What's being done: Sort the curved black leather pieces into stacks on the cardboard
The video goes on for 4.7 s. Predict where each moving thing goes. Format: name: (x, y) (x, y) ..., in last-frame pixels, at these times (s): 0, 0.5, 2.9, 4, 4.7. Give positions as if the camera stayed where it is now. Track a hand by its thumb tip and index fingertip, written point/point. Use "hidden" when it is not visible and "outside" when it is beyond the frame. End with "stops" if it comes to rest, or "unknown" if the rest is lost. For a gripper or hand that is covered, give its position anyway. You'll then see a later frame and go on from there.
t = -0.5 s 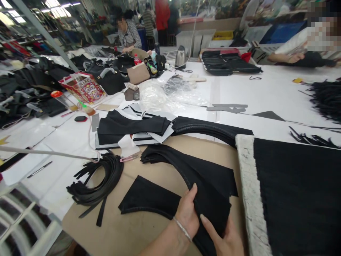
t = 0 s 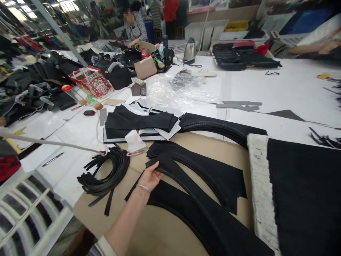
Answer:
curved black leather piece: (200, 201) (186, 207) (184, 210) (203, 211) (199, 206)
left hand: (160, 164)/(159, 162) (136, 190)/(133, 188) (135, 192)/(130, 198) (160, 212)/(167, 204) (160, 213)/(166, 205)

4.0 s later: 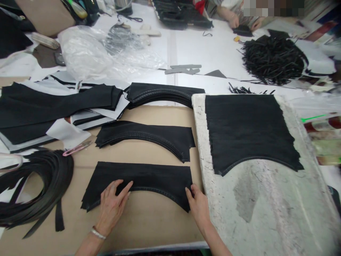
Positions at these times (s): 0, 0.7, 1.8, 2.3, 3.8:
curved black leather piece: (144, 177) (129, 176) stops
curved black leather piece: (146, 134) (146, 134) (146, 134) (145, 130) (148, 127)
left hand: (126, 193)/(131, 182) (125, 194)/(131, 183) (134, 178)/(139, 174) (164, 156)/(172, 149) (148, 136)/(154, 134)
right hand: (189, 189)/(190, 194) (168, 194)/(166, 184) (176, 148)/(176, 143) (175, 147)/(173, 146) (186, 157)/(182, 163)

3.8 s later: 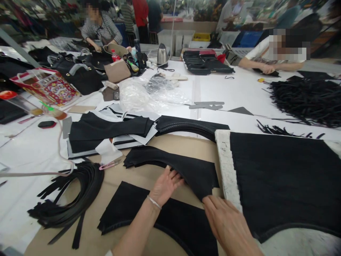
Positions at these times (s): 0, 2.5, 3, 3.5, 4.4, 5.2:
curved black leather piece: (178, 166) (158, 213) (163, 218) (160, 220) (164, 218) (172, 219)
right hand: (211, 203)/(206, 209) (209, 248)/(212, 248) unknown

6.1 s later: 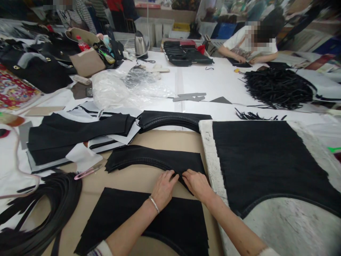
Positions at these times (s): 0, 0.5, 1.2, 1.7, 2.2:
curved black leather piece: (157, 158) (157, 159) (157, 157) (153, 144) (151, 195)
left hand: (170, 184)/(180, 176) (170, 184)/(181, 176) (170, 184)/(181, 176) (179, 178)/(182, 172) (128, 168)/(134, 160)
right hand: (185, 176)/(183, 178) (184, 175)/(185, 179) (184, 175)/(184, 177) (190, 155)/(191, 160) unknown

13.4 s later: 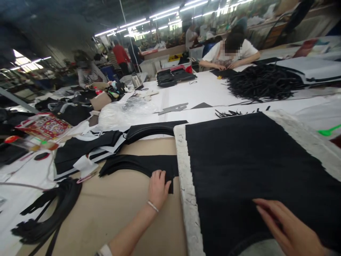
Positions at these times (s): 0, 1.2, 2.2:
curved black leather piece: (137, 163) (135, 162) (109, 192)
left hand: (170, 182)/(169, 177) (159, 177)/(158, 182) (126, 211)/(133, 211)

